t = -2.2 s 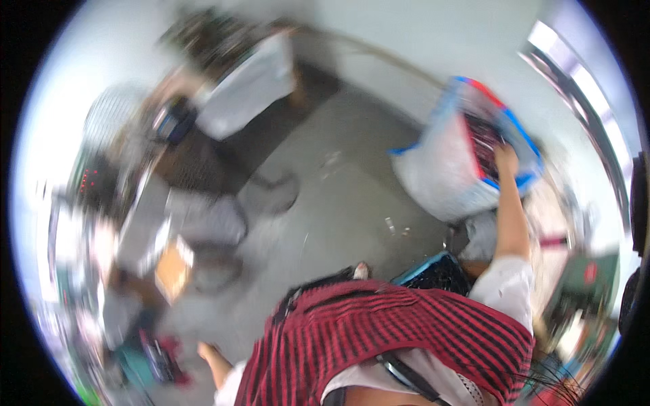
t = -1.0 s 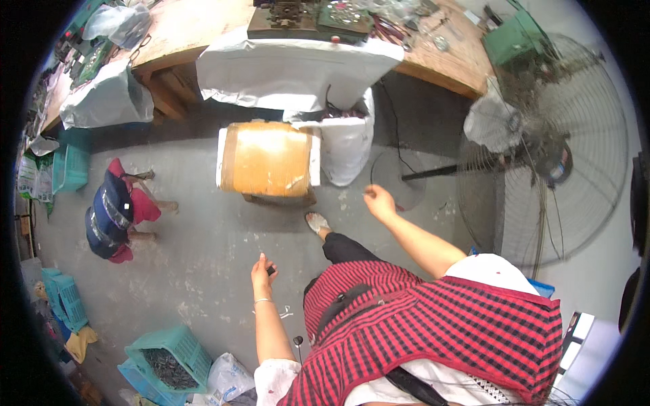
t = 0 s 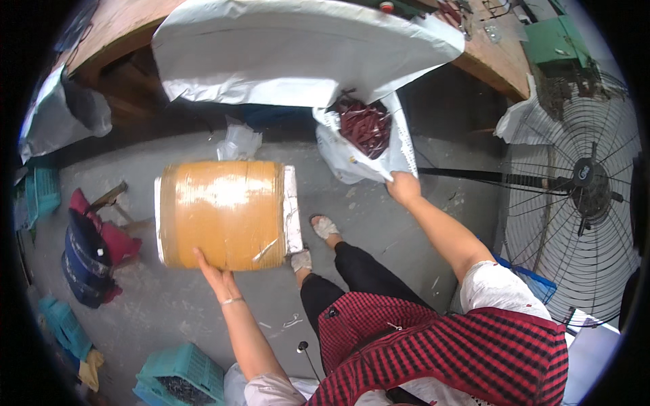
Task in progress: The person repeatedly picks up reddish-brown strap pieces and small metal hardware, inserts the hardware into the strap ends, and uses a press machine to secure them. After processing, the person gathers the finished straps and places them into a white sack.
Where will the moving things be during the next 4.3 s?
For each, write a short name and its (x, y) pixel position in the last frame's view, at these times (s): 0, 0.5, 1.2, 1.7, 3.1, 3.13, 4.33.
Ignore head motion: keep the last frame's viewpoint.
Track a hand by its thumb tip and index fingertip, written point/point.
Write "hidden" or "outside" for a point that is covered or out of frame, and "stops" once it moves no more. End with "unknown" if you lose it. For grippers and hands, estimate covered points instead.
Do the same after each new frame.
wooden stool with yellow taped seat: (225, 215) (208, 319) (252, 359) stops
white sack of reddish-brown straps: (364, 137) (383, 171) (361, 264) (350, 275) (340, 259) (341, 259) (337, 246)
reddish-brown strap piece: hidden hidden (206, 125) (206, 125) (248, 159) (253, 167) hidden
left hand: (193, 249)/(201, 240) (198, 350)/(205, 339) (202, 239)/(202, 238) (212, 140)/(209, 140) (253, 153)/(252, 153) (257, 162)/(256, 163) (308, 238)/(309, 228)
right hand: (388, 181)/(392, 180) (421, 232)/(427, 231) (383, 329)/(387, 328) (360, 315)/(360, 315) (346, 294)/(347, 294) (346, 294)/(347, 293) (286, 267)/(282, 268)

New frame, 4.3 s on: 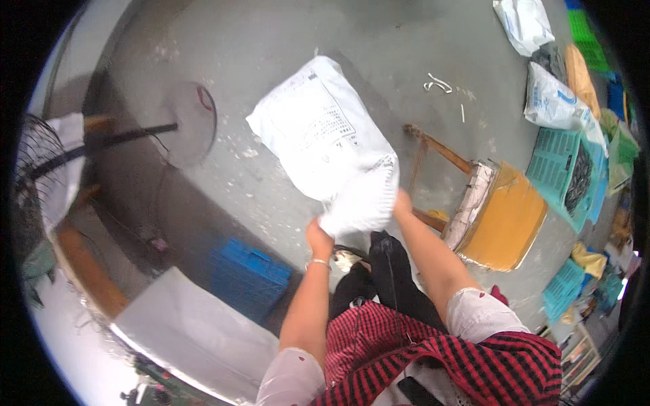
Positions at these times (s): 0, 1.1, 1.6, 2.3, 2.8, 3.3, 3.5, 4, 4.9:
white sack of reddish-brown straps: (330, 142) (380, 120) (397, 128) (368, 72) (386, 57) (404, 84) (430, 91) (468, 115) hidden
reddish-brown strap piece: hidden (200, 116) (210, 123) (257, 99) (339, 40) hidden hidden hidden hidden
reddish-brown strap piece: (204, 97) (204, 97) (200, 103) (275, 46) (344, 35) hidden hidden hidden hidden
left hand: (335, 216)/(326, 217) (201, 120)/(200, 121) (206, 105)/(198, 110) (263, 60)/(267, 61) (348, 50)/(342, 45) (333, 112)/(322, 104) (401, 113)/(381, 105) (464, 184)/(455, 162) unknown
right hand: (384, 193)/(390, 190) (455, 123)/(452, 122) (409, 128)/(407, 129) (423, 32)/(421, 39) (442, 33)/(430, 41) (456, 57)/(436, 67) (464, 161)/(449, 158) (283, 320)/(282, 297) outside

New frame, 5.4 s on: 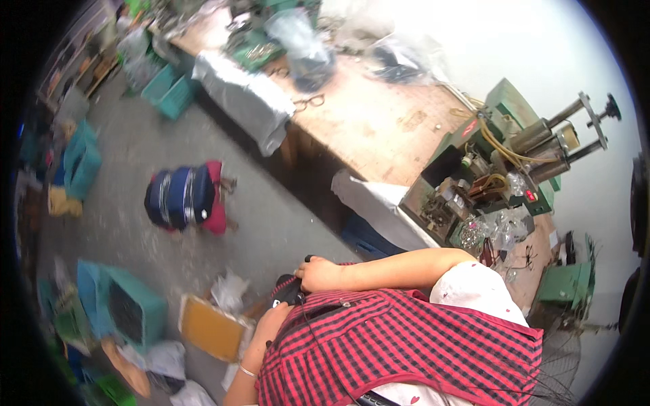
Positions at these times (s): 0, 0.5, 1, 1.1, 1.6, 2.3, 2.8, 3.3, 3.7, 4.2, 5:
crumpled white paper slip: hidden (257, 137) (280, 102) (290, 92) (290, 82) (331, 47) (360, 32) (359, 19) (348, 14) (324, 10) (316, 30)
clear plastic bag of stationery: (401, 59) (401, 59) (401, 59) (401, 59) (403, 55) (404, 35) (393, 44) (392, 83) (390, 88) (390, 39) (395, 42)
pink and white receipt pad: hidden hidden (407, 63) (407, 63) (407, 63) (404, 52) (396, 56) (384, 89) (400, 84) (424, 78) (357, 132)
left hand: (299, 317)/(299, 312) (229, 153)/(234, 131) (280, 102)/(281, 100) (289, 94)/(287, 92) (289, 75)/(287, 76) (336, 41)/(339, 43) (378, 28)/(375, 32) (359, 15)/(361, 13) (344, 6)/(346, 9) (324, 4)/(325, 4) (312, 20)/(309, 20)
right hand: (311, 294)/(311, 290) (270, 137)/(267, 135) (292, 94)/(292, 97) (302, 89)/(302, 92) (419, 47)/(423, 46) (430, 40)/(432, 43) (388, 50)/(384, 52) (390, 68)/(391, 66) (394, 76)/(394, 75) (430, 73)/(439, 73) (356, 96)/(360, 90)

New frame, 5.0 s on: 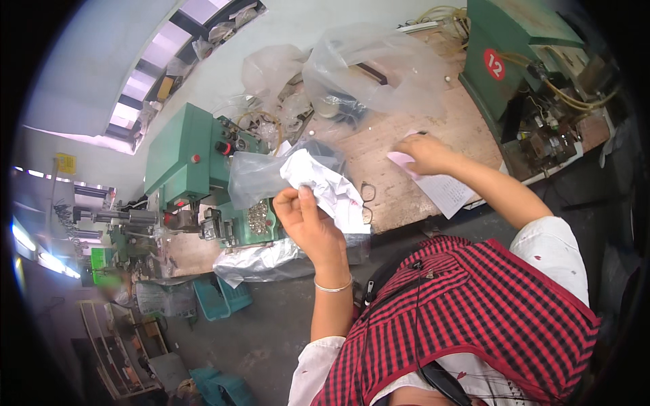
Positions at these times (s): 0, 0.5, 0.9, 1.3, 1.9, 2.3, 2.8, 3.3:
crumpled white paper slip: (325, 191) (326, 172) (355, 208) (350, 198) (336, 193) (331, 219) (357, 167) (386, 109)
clear plastic bag of stationery: (371, 73) (371, 73) (371, 73) (371, 73) (363, 71) (354, 115) (354, 118) (375, 101)
pink and white receipt pad: (432, 181) (417, 148) stops
left hand: (301, 188)/(297, 189) (296, 207)/(287, 206) (335, 196)/(322, 190) (296, 176)/(323, 174) (309, 170)/(325, 176) (301, 203)/(313, 207) (364, 122)/(365, 116) (371, 120)/(372, 107)
right hand: (410, 166)/(400, 153) (346, 135)/(341, 142) (352, 165)/(355, 158) (363, 170)/(361, 157) (400, 72)/(394, 70) (348, 91)/(346, 85) (348, 103)/(343, 105) (386, 108)/(381, 110)

